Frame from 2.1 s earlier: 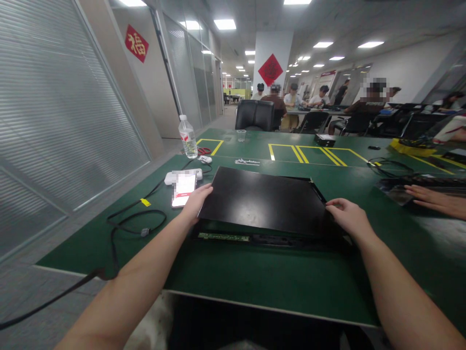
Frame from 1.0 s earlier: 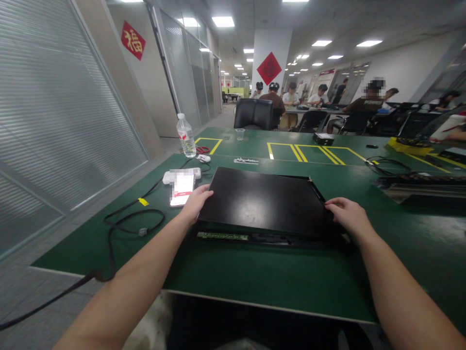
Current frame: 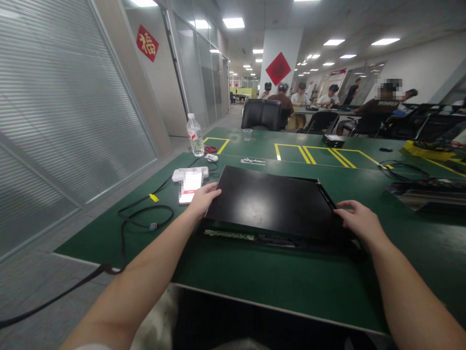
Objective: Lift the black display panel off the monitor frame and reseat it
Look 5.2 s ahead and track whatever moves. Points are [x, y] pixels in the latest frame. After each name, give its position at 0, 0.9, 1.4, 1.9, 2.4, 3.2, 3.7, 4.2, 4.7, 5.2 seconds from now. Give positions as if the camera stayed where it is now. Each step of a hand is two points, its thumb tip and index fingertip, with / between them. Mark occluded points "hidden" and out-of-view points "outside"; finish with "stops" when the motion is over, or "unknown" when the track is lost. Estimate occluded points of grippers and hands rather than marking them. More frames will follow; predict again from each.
left hand: [226, 191]/[224, 186] [223, 202]/[222, 199] [222, 201]/[221, 200] [219, 200]/[222, 199] [220, 200]/[222, 196] [217, 200]/[220, 195] [211, 201]/[214, 201] [213, 201]/[217, 203] [212, 199]/[215, 204] [218, 194]/[213, 192]
right hand: [335, 210]/[335, 208] [336, 209]/[337, 208] [335, 209]/[336, 209] [334, 209]/[335, 209] [334, 209]/[336, 211] [338, 209]/[337, 208] [340, 216]/[338, 211] [344, 219]/[340, 212] stops

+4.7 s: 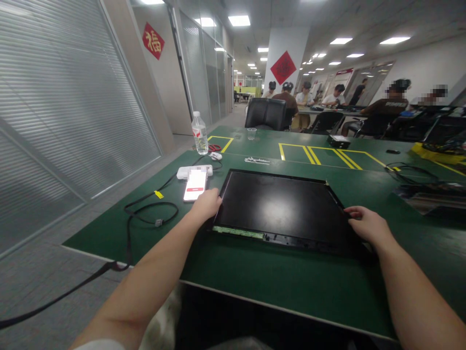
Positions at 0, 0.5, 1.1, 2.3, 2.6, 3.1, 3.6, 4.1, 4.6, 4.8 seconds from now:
black display panel: [280, 205] [280, 202] [280, 199] [279, 199] [280, 198] [279, 197] [279, 196] [279, 194] [283, 189] [283, 188]
left hand: [217, 198]/[219, 202] [223, 192]/[218, 190] [229, 188]/[218, 188] [231, 188]/[227, 183] [232, 186]/[227, 184] [232, 185]/[229, 183] [230, 182]/[231, 177] [232, 188]/[235, 175] [233, 188]/[233, 171] [227, 184]/[230, 169]
right hand: [349, 221]/[343, 214] [350, 222]/[341, 214] [349, 223]/[340, 214] [349, 222]/[339, 213] [349, 223]/[339, 214] [349, 223]/[338, 214] [348, 223]/[338, 214] [347, 222]/[338, 213] [340, 208]/[341, 208] [343, 207]/[344, 204]

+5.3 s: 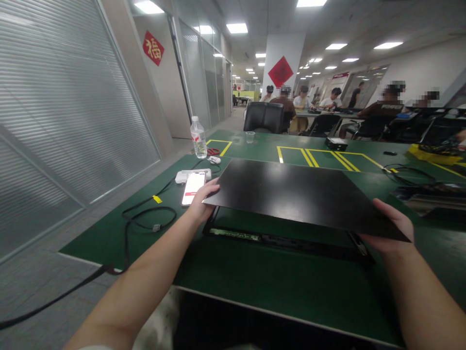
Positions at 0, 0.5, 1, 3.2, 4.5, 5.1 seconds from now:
black display panel: [290, 192] [316, 193] [381, 192] hidden [283, 192] [267, 193]
left hand: [222, 187]/[228, 179] [230, 188]/[233, 190] [235, 210]/[238, 203] [235, 211]/[238, 206] [212, 183]/[218, 168] [208, 180]/[209, 163]
right hand: [368, 203]/[357, 197] [390, 208]/[385, 196] [396, 210]/[416, 209] unknown

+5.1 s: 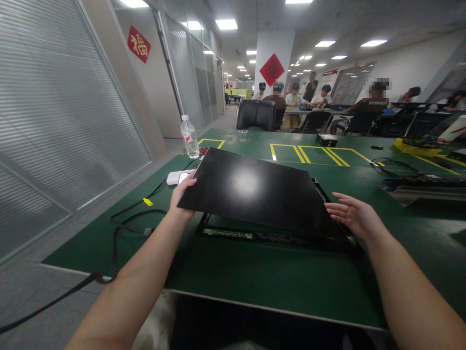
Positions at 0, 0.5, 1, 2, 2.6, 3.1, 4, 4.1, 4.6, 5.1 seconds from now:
black display panel: [260, 191] [262, 193] [268, 197] [269, 199] [268, 200] [268, 199] [270, 201] stops
left hand: [199, 180]/[201, 163] [207, 183]/[211, 169] [215, 188]/[217, 175] [220, 191]/[221, 182] [220, 191]/[217, 186] [220, 192]/[218, 186] [221, 192]/[218, 187] [220, 192]/[218, 187] [221, 190]/[218, 186] [220, 199]/[217, 195]
right hand: [335, 202]/[331, 195] [337, 200]/[337, 198] [339, 201]/[341, 199] [334, 205]/[335, 205] [333, 206]/[333, 206] stops

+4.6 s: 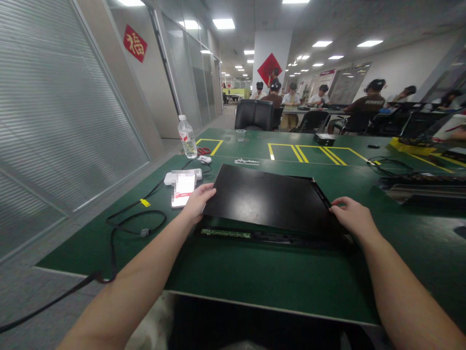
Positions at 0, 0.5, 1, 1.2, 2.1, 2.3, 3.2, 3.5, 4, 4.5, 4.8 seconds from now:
left hand: [219, 190]/[216, 186] [218, 199]/[215, 195] [218, 202]/[216, 200] [220, 204]/[215, 200] [215, 202]/[216, 200] [215, 202]/[217, 199] [212, 203]/[214, 195] [209, 202]/[210, 197] [207, 203]/[210, 204] [211, 198]/[212, 191] [214, 194]/[211, 187]

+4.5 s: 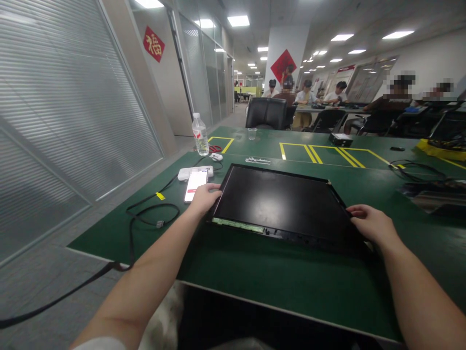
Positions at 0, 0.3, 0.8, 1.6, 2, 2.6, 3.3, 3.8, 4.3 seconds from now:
black display panel: [280, 201] [280, 200] [281, 198] [281, 198] [281, 199] [281, 200] [282, 197] [288, 191] [299, 189]
left hand: [222, 195]/[223, 188] [225, 191]/[222, 184] [224, 188]/[221, 181] [231, 187]/[227, 184] [232, 190]/[228, 185] [231, 192]/[227, 187] [232, 192]/[229, 180] [229, 189]/[229, 174] [224, 183]/[229, 173]

